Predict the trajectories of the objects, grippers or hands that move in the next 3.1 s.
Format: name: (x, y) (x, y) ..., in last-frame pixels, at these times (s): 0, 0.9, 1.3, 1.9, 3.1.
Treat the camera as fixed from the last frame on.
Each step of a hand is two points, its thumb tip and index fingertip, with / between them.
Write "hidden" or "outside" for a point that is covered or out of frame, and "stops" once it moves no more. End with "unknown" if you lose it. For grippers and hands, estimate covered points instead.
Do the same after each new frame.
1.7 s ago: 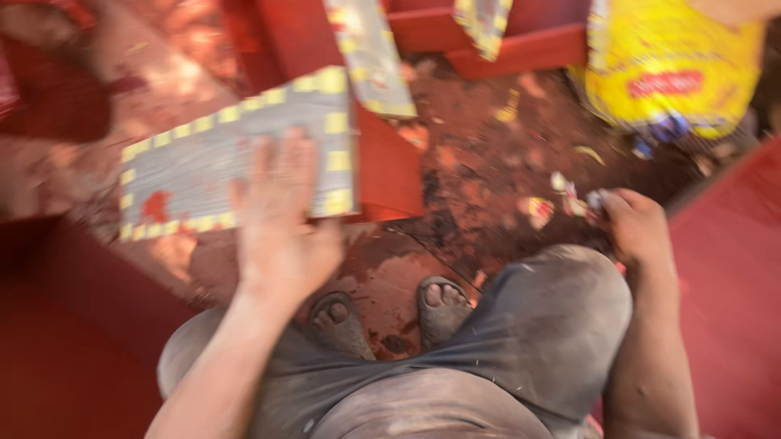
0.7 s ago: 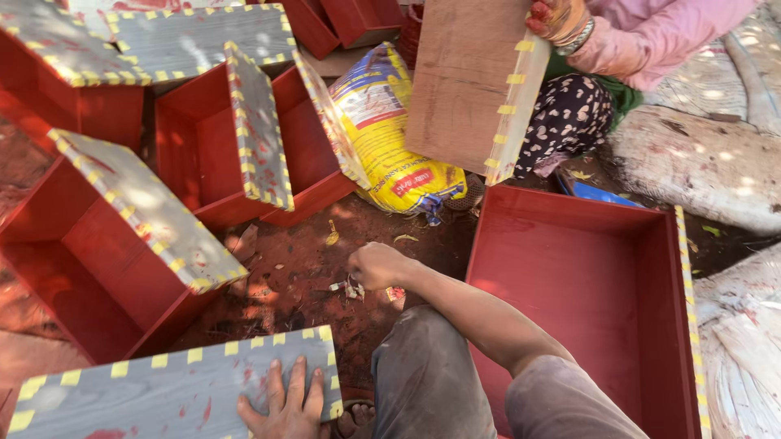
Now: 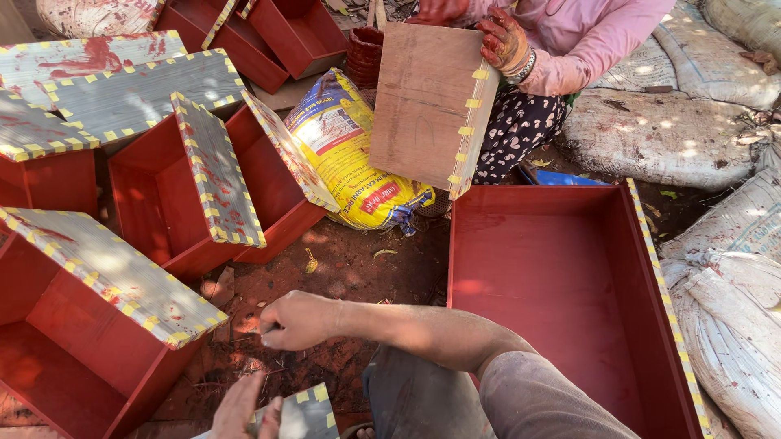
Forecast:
red wooden drawer with grey, yellow-taped front: (293, 421) (280, 434) stops
left hand: (278, 399)/(257, 372) (224, 398)/(210, 367) (224, 397)/(222, 381) (228, 395)/(218, 376) (233, 405)/(212, 373)
right hand: (267, 343)/(268, 338) (224, 396)/(220, 387) (226, 396)/(221, 393) (228, 396)/(222, 393) (250, 375)/(237, 367)

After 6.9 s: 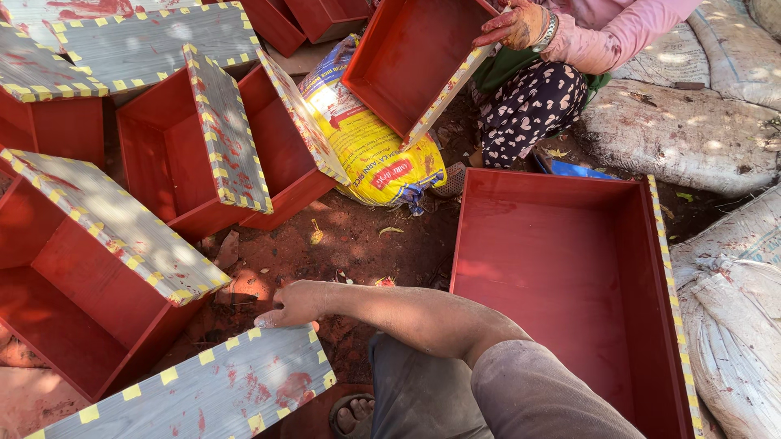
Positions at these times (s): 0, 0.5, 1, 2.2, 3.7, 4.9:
red wooden drawer with grey, yellow-taped front: (201, 393) (204, 399) (231, 352) outside outside outside
right hand: (260, 324)/(286, 312) (260, 329)/(283, 313) (314, 266)/(319, 261) (97, 433)/(104, 420) outside/(96, 430) outside/(95, 424)

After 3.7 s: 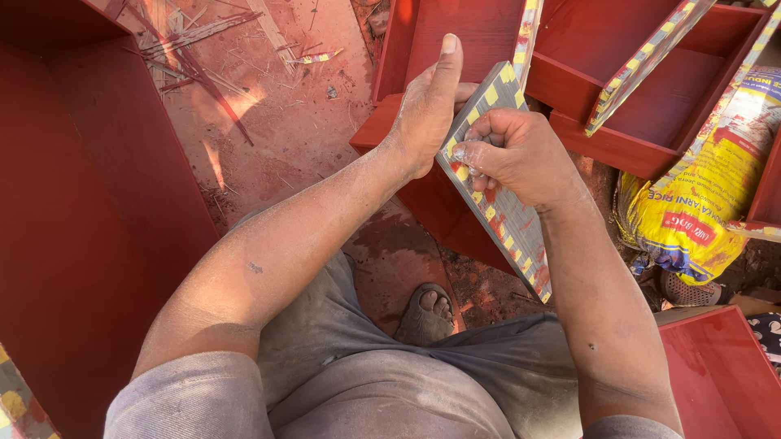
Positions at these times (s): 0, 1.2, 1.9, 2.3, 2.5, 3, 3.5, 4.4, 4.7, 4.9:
red wooden drawer with grey, yellow-taped front: (470, 201) (469, 199) (469, 205) (478, 193) (484, 197) (498, 217) (486, 193) (478, 188) stops
left hand: (447, 43)/(474, 90) (448, 44)/(476, 80) (449, 41)/(482, 84) (443, 33)/(475, 74) (442, 36)/(468, 73) (460, 67)/(469, 91) (475, 80)/(475, 91) (473, 75)/(482, 96) (469, 72)/(481, 100) (468, 70)/(479, 103)
right hand: (460, 148)/(467, 150) (460, 149)/(467, 145) (465, 149)/(466, 160) (499, 142)/(498, 141) (527, 132)/(524, 120) (517, 103)/(504, 99) (513, 90)/(510, 84) (511, 96)/(510, 92) stops

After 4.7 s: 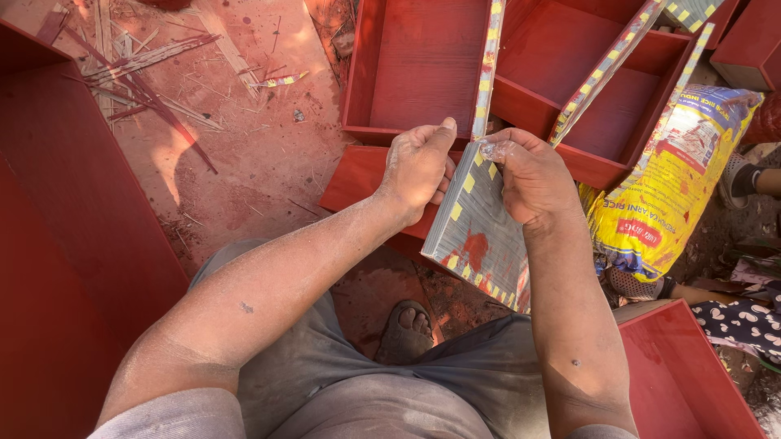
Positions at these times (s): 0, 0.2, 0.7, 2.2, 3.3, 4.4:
left hand: (449, 121)/(461, 144) (449, 120)/(460, 149) (445, 119)/(457, 148) (445, 125)/(455, 153) (446, 109)/(457, 135) (442, 105)/(454, 132)

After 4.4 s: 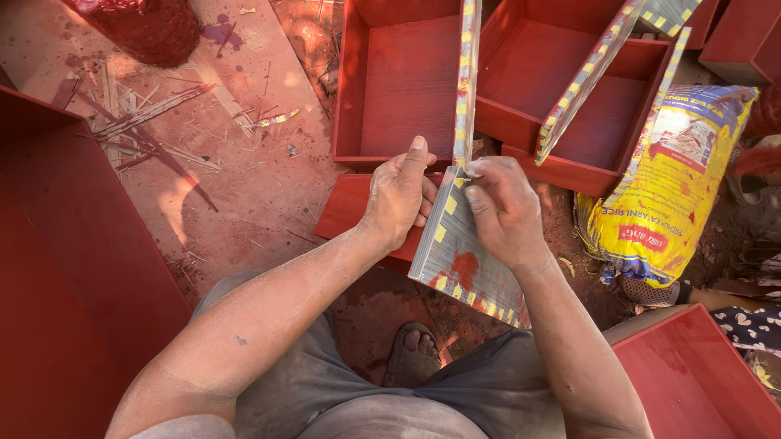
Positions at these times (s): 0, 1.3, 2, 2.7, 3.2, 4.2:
red wooden drawer with grey, yellow-taped front: (454, 250) (488, 268) (485, 267) (478, 263) (499, 267) (497, 251)
left hand: (415, 141)/(433, 162) (417, 124)/(434, 154) (416, 118)/(433, 149) (425, 130)/(435, 146) (348, 87)/(349, 86) (363, 186)/(379, 124)
right hand: (469, 187)/(469, 175) (483, 204)/(487, 201) (491, 220)/(498, 207) (475, 196)/(479, 192) (490, 189)/(496, 187) (499, 174)/(504, 170)

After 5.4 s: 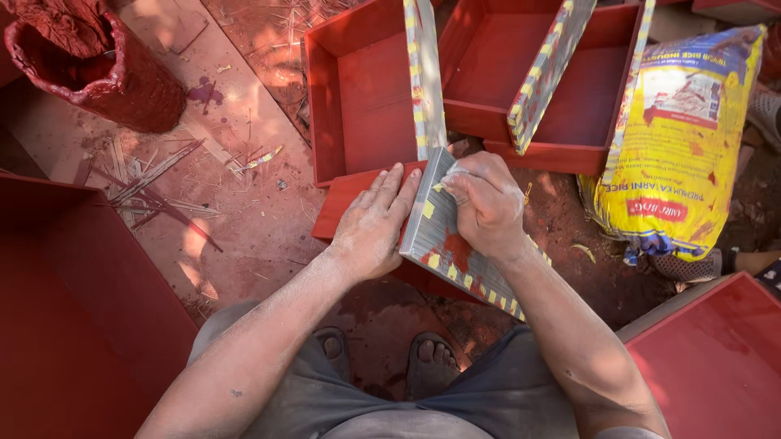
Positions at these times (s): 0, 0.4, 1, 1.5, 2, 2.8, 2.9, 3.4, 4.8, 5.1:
red wooden drawer with grey, yellow-taped front: (439, 238) (436, 238) (432, 237) (439, 237) (433, 226) (446, 232) (450, 230) (426, 223) (402, 230) (402, 233)
left hand: (404, 240)/(412, 172) (399, 238)/(410, 169) (392, 245)/(406, 172) (391, 240)/(406, 170) (391, 228)/(416, 164) (377, 224)/(402, 160) (383, 223)/(406, 159) (376, 222)/(406, 155) (373, 228)/(390, 159) (375, 227)/(392, 159)
right hand: (446, 185)/(450, 182) (446, 195)/(443, 178) (444, 199)/(444, 194) (431, 202)/(435, 197) (444, 201)/(447, 194) (446, 208)/(441, 200) (442, 212)/(440, 200) (443, 215)/(438, 205) (391, 217)/(395, 211) (401, 223)/(407, 216)

